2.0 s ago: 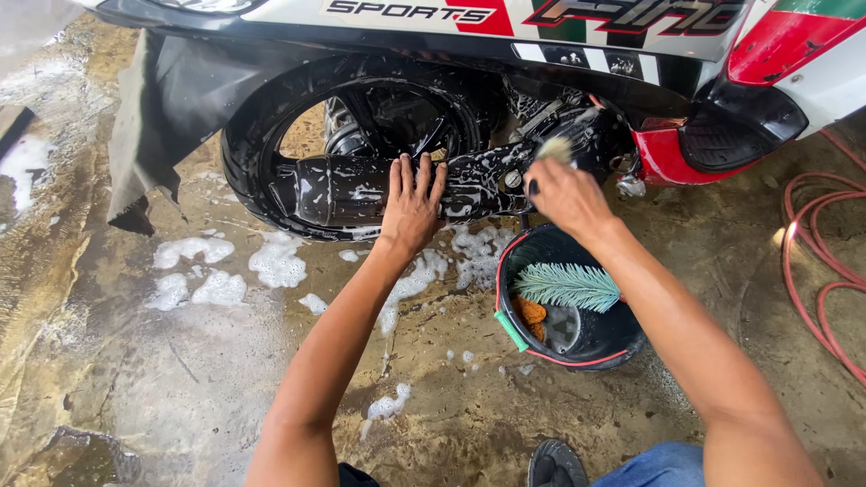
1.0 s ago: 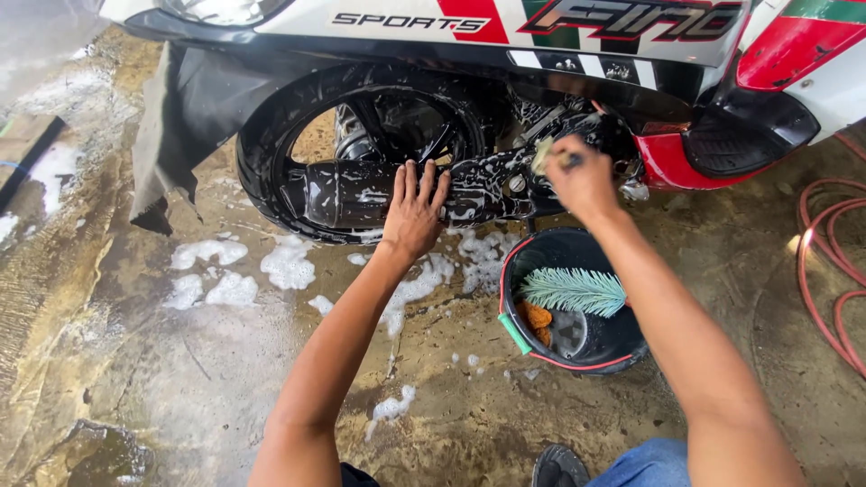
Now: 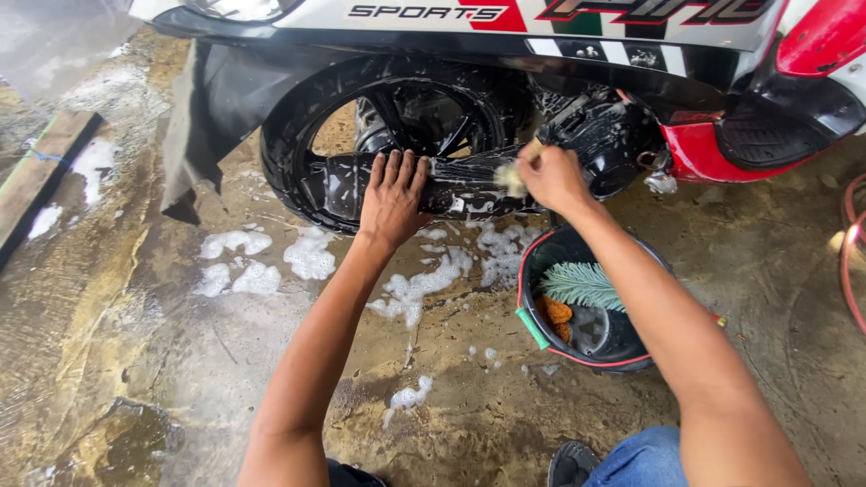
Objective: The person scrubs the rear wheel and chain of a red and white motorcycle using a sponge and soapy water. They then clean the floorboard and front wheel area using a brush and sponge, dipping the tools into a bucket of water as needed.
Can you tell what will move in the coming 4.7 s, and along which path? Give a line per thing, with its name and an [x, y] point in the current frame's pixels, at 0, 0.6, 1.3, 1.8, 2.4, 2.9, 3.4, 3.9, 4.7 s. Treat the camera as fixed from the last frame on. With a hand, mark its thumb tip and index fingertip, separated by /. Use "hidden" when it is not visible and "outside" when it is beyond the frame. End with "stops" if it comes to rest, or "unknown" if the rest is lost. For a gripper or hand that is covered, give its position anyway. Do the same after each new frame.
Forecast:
small wooden-handled paintbrush: [522, 164] [513, 161] [512, 148] [464, 164] [417, 162] [404, 157] [404, 158] [459, 161] [499, 181]
left hand: [427, 221]/[422, 158] [399, 217]/[394, 152] [407, 215]/[384, 153] [404, 214]/[384, 154] [402, 215]/[375, 153] [409, 215]/[365, 147] [409, 216]/[366, 148] [413, 215]/[389, 154] [417, 214]/[403, 154]
right hand: [519, 167]/[519, 167] [516, 162]/[513, 152] [512, 154]/[508, 147] [459, 169]/[455, 161] [408, 171]/[402, 158] [386, 173]/[382, 156] [395, 170]/[390, 156] [456, 163]/[454, 153] [491, 181]/[493, 171]

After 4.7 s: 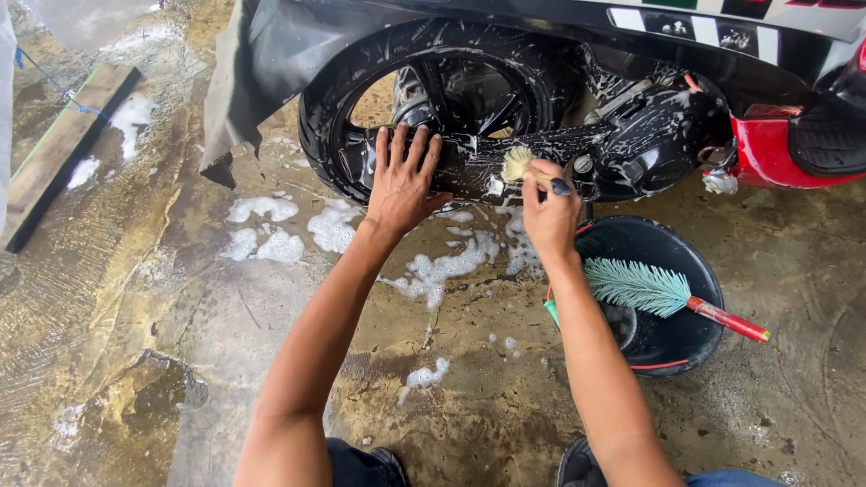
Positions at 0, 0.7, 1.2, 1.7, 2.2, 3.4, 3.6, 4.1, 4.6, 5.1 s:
small wooden-handled paintbrush: [534, 173] [531, 175] [559, 176] [571, 182] [628, 200] [606, 200] [613, 194] [595, 202] [603, 172] [603, 167]
left hand: [445, 201]/[438, 138] [455, 204]/[448, 139] [464, 183]/[468, 140] [500, 207]/[498, 144] [545, 214]/[561, 171] [549, 202]/[562, 174] [547, 204]/[562, 174] [543, 209]/[562, 182] [537, 204]/[560, 171] [538, 206]/[555, 171]
right hand: [526, 172]/[529, 163] [525, 177]/[525, 167] [552, 173]/[556, 164] [566, 177]/[572, 165] [631, 195]/[640, 179] [606, 192]/[612, 180] [616, 188]/[623, 175] [604, 190]/[606, 176] [616, 167]/[618, 148] [611, 170]/[611, 153]

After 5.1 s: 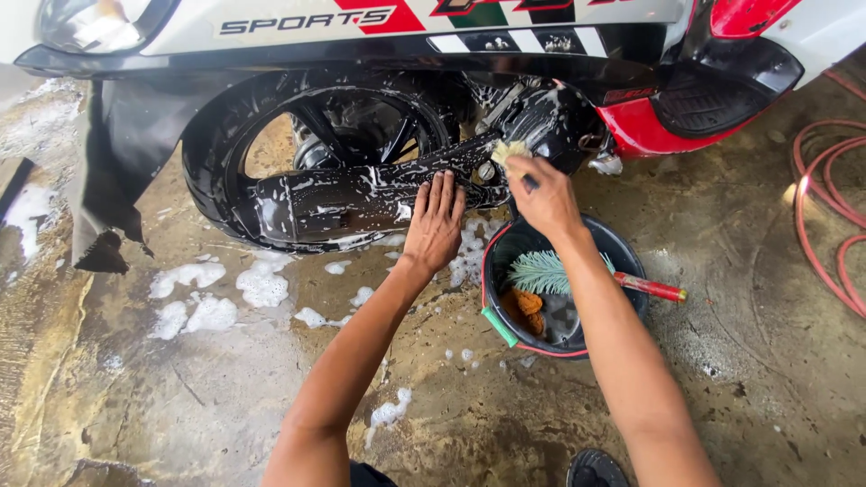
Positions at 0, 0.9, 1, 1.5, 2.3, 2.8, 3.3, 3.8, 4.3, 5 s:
small wooden-handled paintbrush: [517, 165] [565, 284] [571, 305] [581, 304] stops
black bucket with red handle: [566, 284] [566, 284] [566, 284] [562, 291] [588, 274] [606, 259] [606, 265] [630, 223] [656, 218] [697, 152]
orange wash cloth: [528, 307] [528, 307] [528, 307] [528, 307] [528, 307] [528, 307] [528, 307] [565, 296] [554, 288] [594, 221]
left hand: [451, 223]/[459, 186] [516, 283]/[515, 245] [521, 291]/[518, 254] [501, 298]/[504, 247] [519, 285]/[520, 240] [529, 257]/[540, 219] [547, 247]/[551, 224] [536, 227]/[542, 197] [539, 239]/[532, 206] [594, 226]/[579, 222]
right hand: [510, 176]/[505, 160] [567, 279]/[579, 281] [585, 289]/[587, 280] [614, 323]/[635, 301] [647, 288]/[643, 274] [604, 312]/[601, 299] [579, 284]/[576, 269] [563, 287]/[559, 293] [566, 299]/[560, 296] [597, 210]/[578, 209]

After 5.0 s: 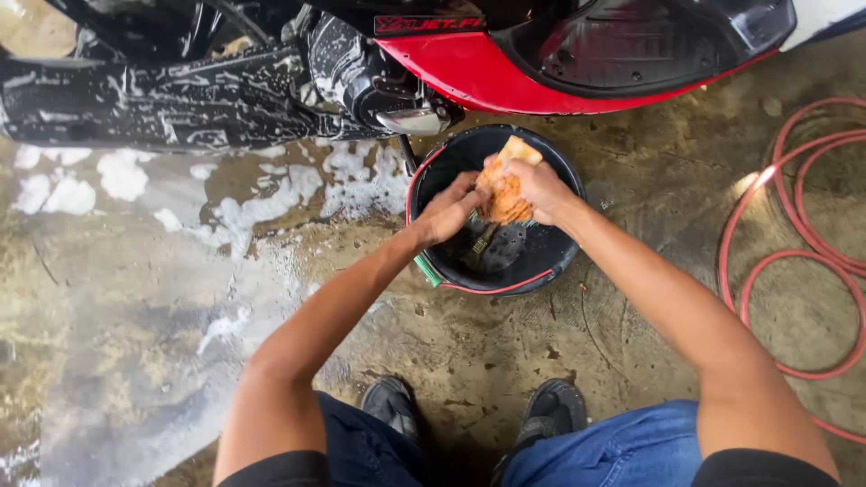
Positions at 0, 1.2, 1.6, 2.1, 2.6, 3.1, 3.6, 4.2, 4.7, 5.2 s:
black bucket with red handle: [495, 210] [495, 210] [495, 210] [495, 210] [495, 210] [495, 210] [495, 210] [495, 210] [495, 210] [511, 171]
orange wash cloth: [507, 183] [511, 20] [516, 29] [513, 55] [459, 54] [446, 42] [411, 16] outside [539, 55] [533, 44]
left hand: [487, 190]/[485, 180] [489, 76]/[481, 39] [486, 82]/[454, 31] [402, 28]/[412, 15] [371, 35]/[382, 45] [383, 40]/[391, 59] [413, 53]/[419, 69] [443, 35]/[440, 43] [478, 89]/[440, 87] [448, 131]/[449, 115]
right hand: [497, 171]/[486, 163] [501, 51]/[493, 27] [491, 63]/[475, 51] [500, 69]/[499, 62] [456, 68]/[453, 67] [458, 74]/[432, 65] [433, 50]/[399, 36] [472, 39]/[438, 6] [552, 65]/[523, 59] [557, 52]/[523, 58]

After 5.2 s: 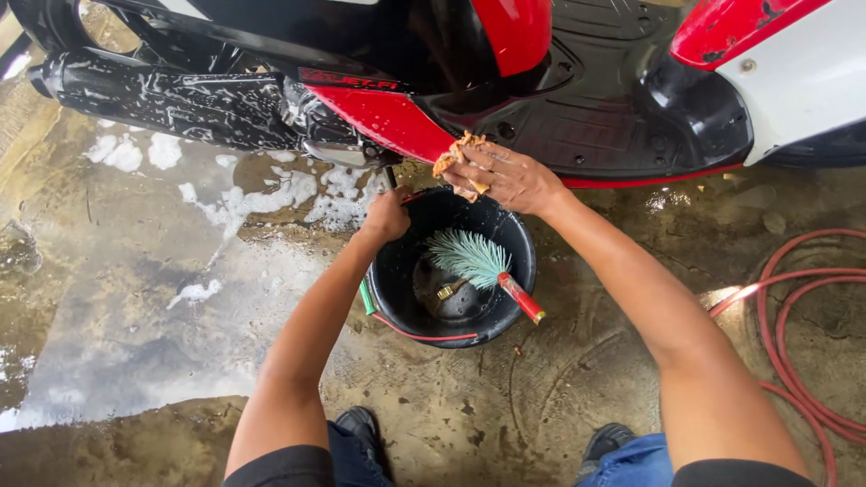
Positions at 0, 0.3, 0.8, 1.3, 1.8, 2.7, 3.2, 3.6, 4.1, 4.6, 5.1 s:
black bucket with red handle: [451, 266] [458, 269] [514, 283] [536, 283] [562, 282] [606, 289] [606, 289] [606, 289] [606, 289] [606, 289] [624, 253]
orange wash cloth: [463, 164] [544, 182] [554, 174] [527, 147] [596, 140] [688, 155] [672, 157] [670, 143] [585, 147] [575, 122] [515, 124]
left hand: [405, 212]/[412, 197] [412, 218]/[412, 206] [463, 229]/[465, 217] [485, 238]/[472, 220] [500, 230]/[497, 223] [572, 202]/[573, 134] [573, 198]/[575, 135] [585, 191]/[585, 126] [634, 193]/[637, 126] [686, 162]/[690, 128] [602, 143]/[598, 106]
right hand: [485, 176]/[445, 177] [581, 188]/[546, 189] [582, 187]/[571, 179] [568, 164]/[558, 156] [595, 163]/[589, 146] [658, 169]/[658, 149] [653, 178]/[660, 163] [705, 176]/[712, 150] [685, 162]/[697, 138] [710, 209]/[724, 169] [694, 213]/[691, 192]

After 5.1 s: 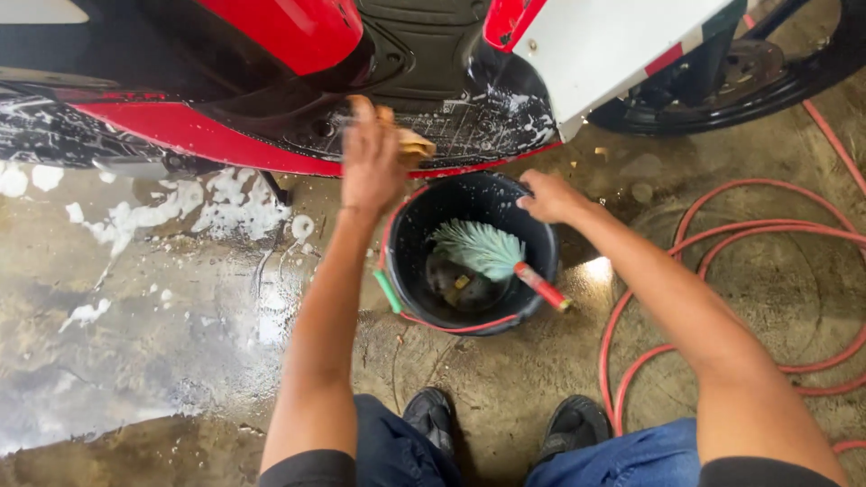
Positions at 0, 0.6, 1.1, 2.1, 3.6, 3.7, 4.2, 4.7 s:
black bucket with red handle: [470, 253] [509, 254] [521, 249] [600, 217] [542, 221] [543, 222] [550, 221] [520, 204]
green bristle brush with red handle: [502, 260] [502, 260] [502, 260] [612, 225] [666, 138] [703, 127] [642, 100] [621, 86]
orange wash cloth: [392, 133] [481, 246] [499, 230] stops
left hand: [408, 152]/[395, 117] [474, 234]/[496, 209] [476, 222]/[484, 212] [530, 231]/[528, 183] [484, 207]/[493, 162] [474, 206]/[493, 156] [504, 166]/[498, 129] [534, 102]/[507, 65]
right hand: [518, 208]/[518, 187] [562, 215]/[570, 192] [586, 231]/[588, 189] [640, 254]/[641, 213] [744, 170]/[741, 143] [781, 168]/[784, 133] [703, 109]/[694, 95] [675, 103]/[651, 81]

